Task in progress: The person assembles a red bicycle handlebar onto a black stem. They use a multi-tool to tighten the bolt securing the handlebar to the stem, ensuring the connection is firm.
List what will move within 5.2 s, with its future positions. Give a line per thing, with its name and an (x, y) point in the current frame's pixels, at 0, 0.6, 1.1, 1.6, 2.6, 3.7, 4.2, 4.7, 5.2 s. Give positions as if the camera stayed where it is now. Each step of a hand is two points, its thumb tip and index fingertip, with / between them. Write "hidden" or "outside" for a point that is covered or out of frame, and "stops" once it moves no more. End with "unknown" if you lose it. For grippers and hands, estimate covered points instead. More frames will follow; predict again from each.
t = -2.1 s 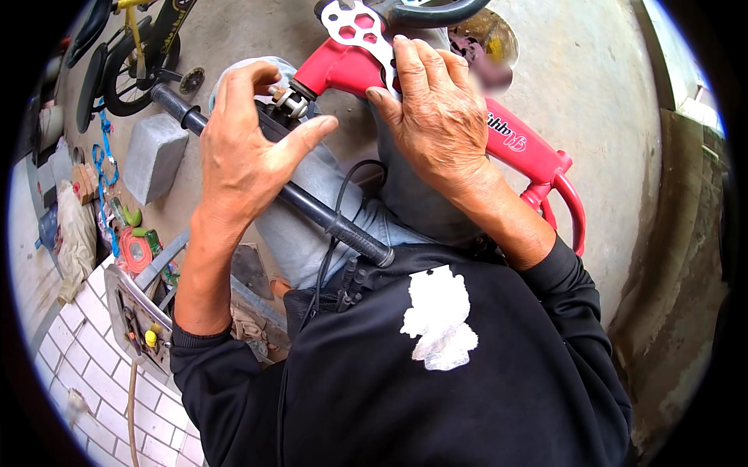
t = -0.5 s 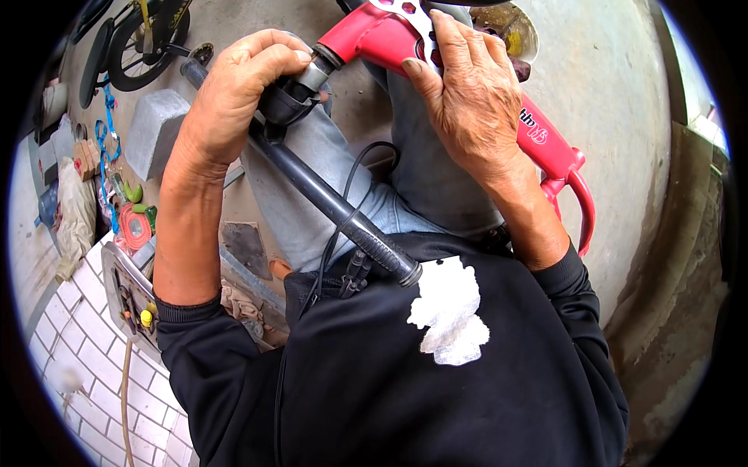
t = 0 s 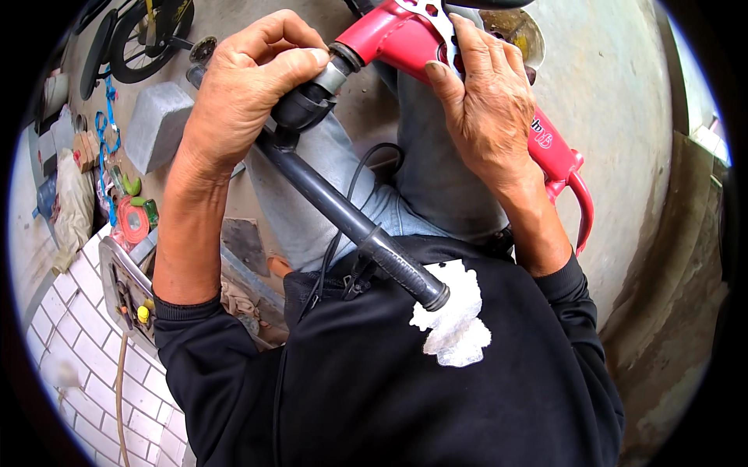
red bicycle frame with black handlebar and fork: (397, 39) (407, 39) (425, 41) (385, 50) (378, 71) (399, 52) (411, 49) (420, 48) (412, 58)
flat silver multi-hole wrench: (435, 18) (437, 6) outside (419, 5) (375, 38) (450, 16) outside outside (459, 12)
left hand: (316, 58)/(321, 55) (327, 70)/(317, 58) (361, 148)/(326, 111) (283, 139)/(279, 82) (286, 150)/(270, 107) (215, 137)/(260, 119) (316, 186)/(305, 148) (308, 173)/(301, 146) (248, 161)/(293, 152)
right hand: (427, 67)/(460, 21) (439, 63)/(465, 23) (458, 59)/(481, 31) (430, 56)/(449, 31) (387, 101)/(417, 34) (434, 46)/(466, 43) (478, 18)/(479, 35) (500, 17)/(503, 28) (467, 30)/outside

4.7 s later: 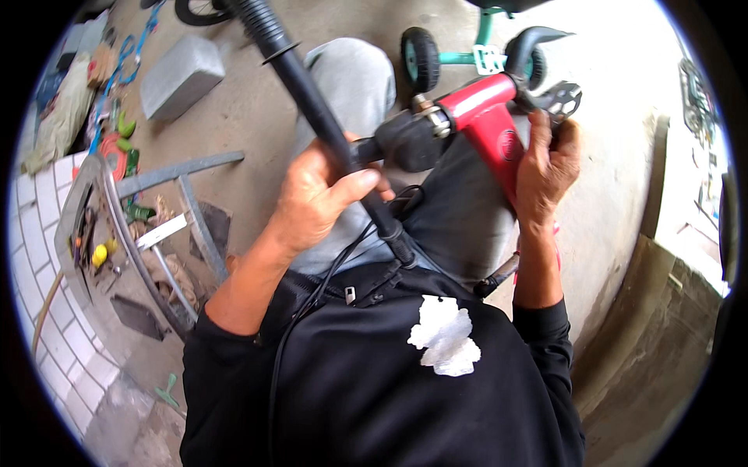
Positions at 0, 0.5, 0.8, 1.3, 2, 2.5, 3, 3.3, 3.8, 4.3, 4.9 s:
red bicycle frame with black handlebar and fork: (486, 117) (477, 121) (478, 120) (468, 127) (467, 120) (467, 120) (461, 126) stops
flat silver multi-hole wrench: (557, 103) (511, 99) (513, 99) (522, 100) (500, 30) (495, 32) (539, 65) (564, 88) (525, 116) (514, 108) (444, 164)
left hand: (371, 175)/(367, 151) (342, 139)/(365, 152) (354, 132)/(363, 154) (345, 143)/(352, 167) (345, 139)/(354, 158) (345, 147)/(354, 165) (341, 158)/(347, 174) (334, 153)/(345, 173) (329, 148)/(336, 159) (331, 144)/(342, 151) (341, 145)/(350, 145)
right hand: (539, 113)/(537, 121) (510, 114)/(522, 85) (503, 109)/(519, 85) (510, 101)/(523, 86) (490, 36)/(499, 63) (486, 34)/(496, 54) (483, 31)/(491, 53) (550, 68)/(539, 90) (512, 128)/(520, 118) (514, 135)/(527, 121) (449, 197)/(468, 169)

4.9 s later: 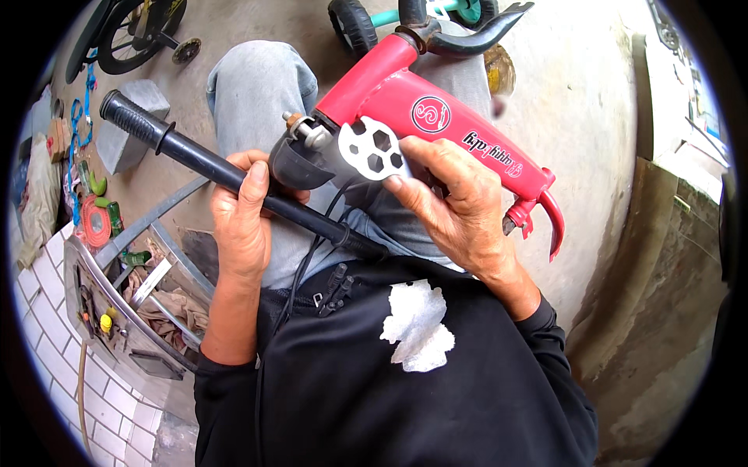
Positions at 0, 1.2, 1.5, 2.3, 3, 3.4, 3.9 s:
red bicycle frame with black handlebar and fork: (386, 93) (370, 99) (374, 99) (390, 90) (402, 95) (421, 96) (450, 90)
flat silver multi-hole wrench: (374, 151) (417, 107) (417, 98) (490, 107) (491, 104) (494, 103) (503, 104)
left hand: (257, 164)/(273, 157) (307, 154)/(276, 105) (307, 160)/(276, 108) (251, 185)/(206, 151) (281, 183)/(305, 146) (301, 192)/(307, 130) (337, 166)/(346, 95)
right hand: (389, 187)/(405, 148) (422, 144)/(432, 112) (429, 144)/(438, 110) (492, 132)/(506, 119) (492, 131)/(503, 117) (495, 130)/(503, 120) (508, 125)/(506, 121)

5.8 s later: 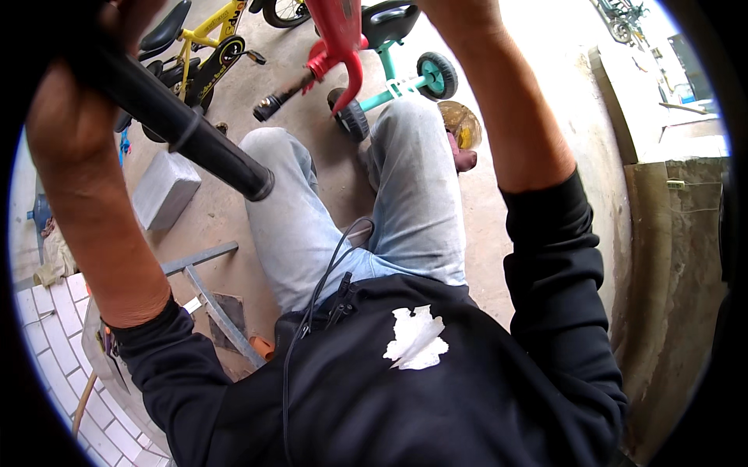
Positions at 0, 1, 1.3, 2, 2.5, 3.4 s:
red bicycle frame with black handlebar and fork: (337, 23) (339, 130) (336, 149) (342, 163) (334, 159) (332, 161)
flat silver multi-hole wrench: hidden (369, 87) (363, 115) (366, 127) (364, 151) (324, 132)
right hand: outside (353, 116)/(365, 114) (351, 138)/(364, 138) (362, 152)/(370, 152) (374, 169)/(362, 149) (339, 135)/(329, 119)

